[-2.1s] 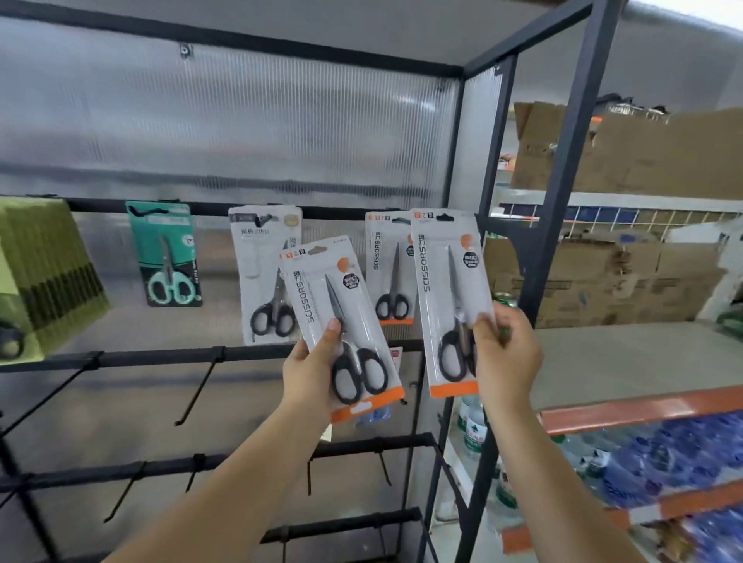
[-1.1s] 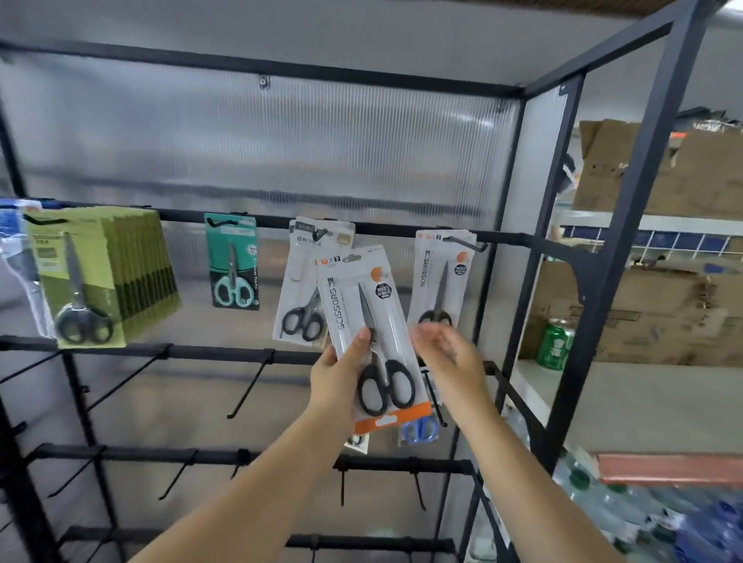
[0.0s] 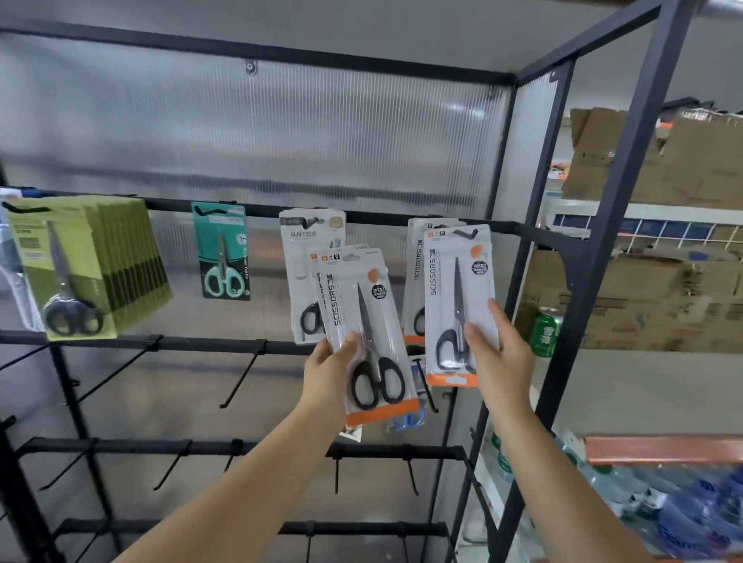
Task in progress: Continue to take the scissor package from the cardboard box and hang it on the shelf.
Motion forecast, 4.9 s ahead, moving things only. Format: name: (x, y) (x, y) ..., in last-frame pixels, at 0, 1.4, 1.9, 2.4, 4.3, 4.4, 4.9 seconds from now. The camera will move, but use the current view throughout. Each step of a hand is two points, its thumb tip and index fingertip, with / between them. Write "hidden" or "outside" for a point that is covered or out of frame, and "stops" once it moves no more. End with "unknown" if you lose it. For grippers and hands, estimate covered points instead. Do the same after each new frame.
white and orange scissor package: (368, 337) (453, 295) (447, 266) hidden hidden hidden hidden
white and orange scissor package: hidden (378, 321) (397, 321) (470, 321) (452, 275) stops
left hand: (355, 332)/(352, 326) (364, 325)/(361, 328) (383, 330)/(394, 326) (434, 347)/(433, 329) (348, 385)/(349, 384) (325, 420)/(325, 419) outside
right hand: (469, 323)/(490, 296) (459, 302)/(487, 277) (413, 359)/(436, 306) (492, 363)/(508, 323) (401, 380)/(394, 377) (377, 414)/(372, 411) outside

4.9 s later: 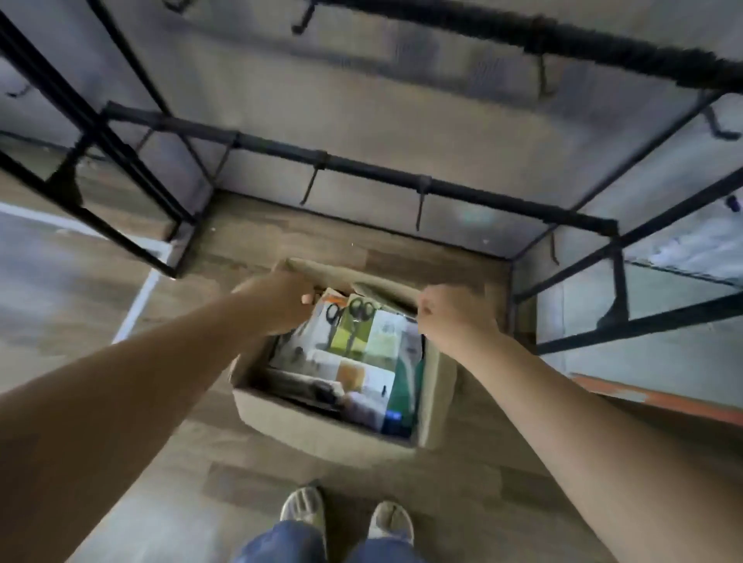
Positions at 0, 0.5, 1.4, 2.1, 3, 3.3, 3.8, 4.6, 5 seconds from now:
blue and white Deli scissor package: (411, 348) (411, 344) (379, 344) (366, 346) (355, 302) (335, 259) hidden hidden hidden
teal scissor package: (404, 389) (404, 389) (393, 389) (385, 388) (372, 363) (369, 363) hidden hidden hidden
white and orange scissor package: hidden hidden hidden (389, 337) (391, 302) (396, 252) hidden hidden hidden
cream package of blue-handled scissors: hidden hidden hidden hidden (363, 260) (340, 184) outside hidden hidden
lime green scissor package: (385, 337) (385, 337) (385, 337) hidden (355, 315) (329, 279) outside hidden hidden
left hand: (308, 300)/(309, 297) (335, 327)/(335, 320) (345, 334)/(330, 325) (347, 346)/(347, 340) (352, 304)/(354, 292) (335, 279)/(336, 248) unknown
right hand: (429, 314)/(421, 322) (408, 363)/(409, 360) (381, 363)/(389, 356) (371, 361)/(374, 350) (371, 329)/(376, 310) (370, 309)/(373, 276) unknown

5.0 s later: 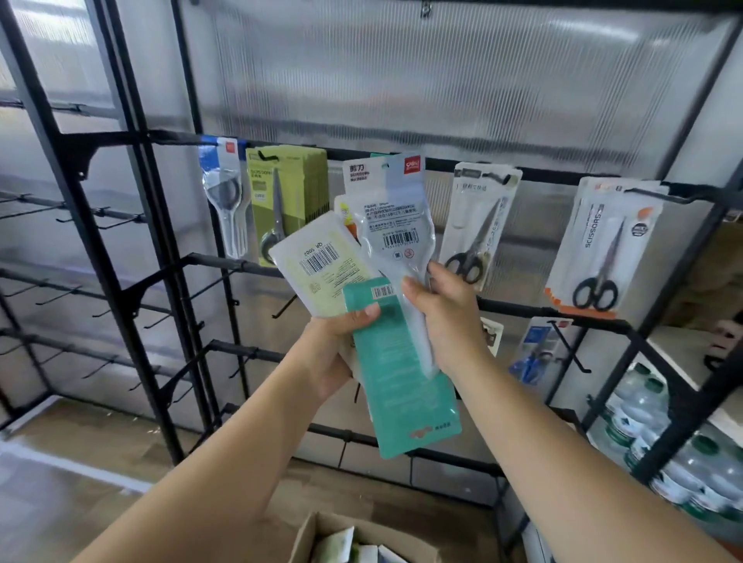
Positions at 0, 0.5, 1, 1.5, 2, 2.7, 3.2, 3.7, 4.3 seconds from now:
blue and white Deli scissor package: (397, 238) (397, 254) (365, 279) (212, 218) (191, 205) (205, 202) (209, 183) (214, 177) (214, 177)
teal scissor package: (402, 369) (389, 333) (329, 329) (117, 249) (66, 209) (50, 214) (72, 217) (101, 200) (121, 213)
white and orange scissor package: (383, 255) (348, 234) (291, 240) (118, 182) (103, 148) (99, 158) (112, 159) (133, 189) (148, 258)
cream package of blue-handled scissors: (345, 211) (332, 198) (269, 208) (91, 142) (76, 108) (74, 119) (86, 119) (104, 133) (142, 175)
lime green scissor package: (325, 279) (299, 259) (243, 267) (48, 196) (40, 160) (37, 169) (55, 170) (96, 204) (119, 240)
left hand: (389, 318)/(387, 290) (362, 293)/(349, 273) (305, 292)/(291, 279) (126, 231)/(115, 212) (106, 199)/(98, 180) (93, 205)/(96, 187) (110, 206)/(110, 190) (101, 194)/(131, 193) (120, 223)/(153, 230)
right hand: (400, 281)/(393, 267) (415, 304)/(410, 258) (353, 303)/(372, 269) (178, 185)/(187, 190) (164, 162)/(158, 154) (179, 153)/(187, 165) (186, 155)/(201, 149) (171, 227)/(162, 213) (191, 223)/(185, 226)

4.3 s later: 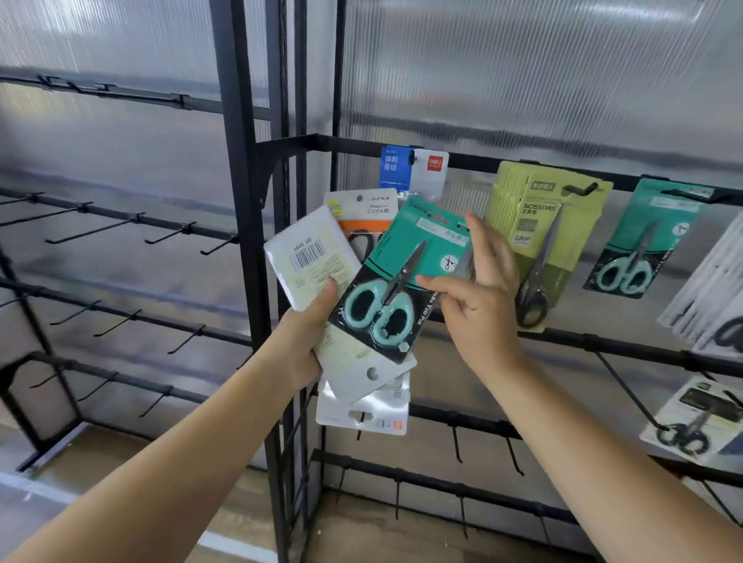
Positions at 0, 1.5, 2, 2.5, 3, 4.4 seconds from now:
teal scissor package: (403, 279) (701, 263) (665, 242) stops
white and orange scissor package: (366, 325) (548, 336) (565, 338) (612, 348) (598, 325) outside
cream package of blue-handled scissors: (362, 205) (592, 238) (612, 237) (592, 293) (611, 273) outside
lime green scissor package: (331, 302) (573, 355) (597, 348) (571, 360) (609, 379) outside
left hand: (337, 277)/(358, 280) (616, 363)/(578, 336) (641, 354)/(595, 325) (612, 360)/(569, 336) (629, 354)/(602, 341) outside
right hand: (439, 279)/(422, 281) (742, 256)/outside (704, 253)/(697, 241) (689, 335)/(702, 340) (682, 352)/(692, 339) outside

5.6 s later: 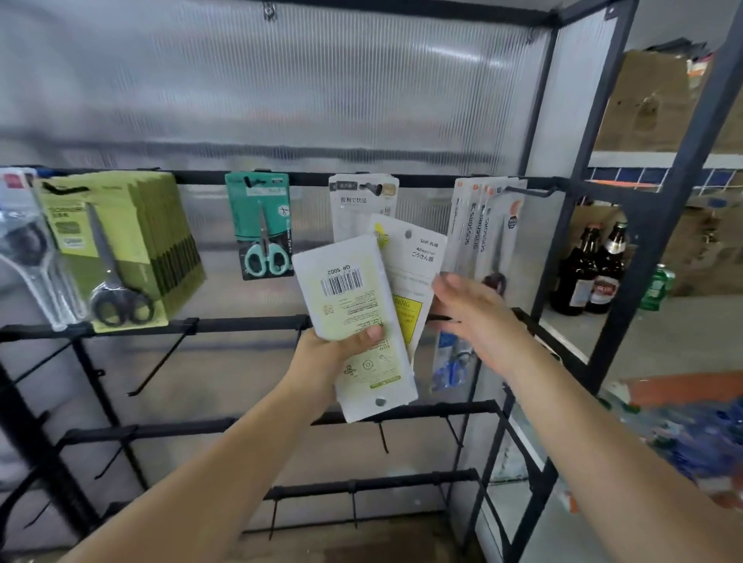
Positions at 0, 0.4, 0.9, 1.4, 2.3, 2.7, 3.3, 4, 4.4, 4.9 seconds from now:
cream package of blue-handled scissors: (406, 279) (384, 313) (316, 330) (283, 403) (290, 409) (277, 428) (292, 364) (289, 346) stops
lime green scissor package: (354, 327) (340, 341) (349, 418) (312, 482) (214, 439) (206, 453) (216, 443) (240, 379) (200, 315) (47, 270)
left hand: (381, 337)/(378, 313) (347, 311)/(362, 315) (340, 305)/(358, 311) (302, 382)/(321, 395) (222, 418)/(217, 422) (215, 433)/(213, 434) (219, 449)/(233, 430) (241, 374)/(256, 359) (140, 320)/(180, 284) outside/(58, 294)
right hand: (429, 282)/(418, 280) (391, 283)/(414, 325) (331, 314)/(344, 274) (306, 398)/(317, 363) (306, 423)/(312, 403) (299, 450)/(302, 432) (312, 365)/(323, 363) (261, 368)/(260, 349) (229, 361)/(229, 299) (49, 323)/(72, 259)

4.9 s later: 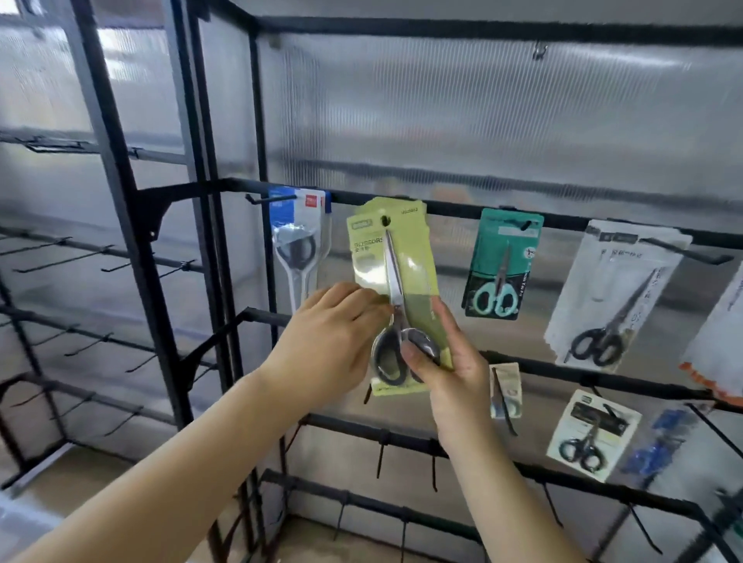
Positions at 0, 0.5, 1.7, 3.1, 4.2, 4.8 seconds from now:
lime green scissor package: (398, 300) (362, 280) hidden hidden hidden hidden
left hand: (368, 329)/(385, 317) (363, 355)/(385, 343) outside outside outside outside
right hand: (397, 348)/(427, 295) (389, 351)/(403, 312) outside outside outside outside

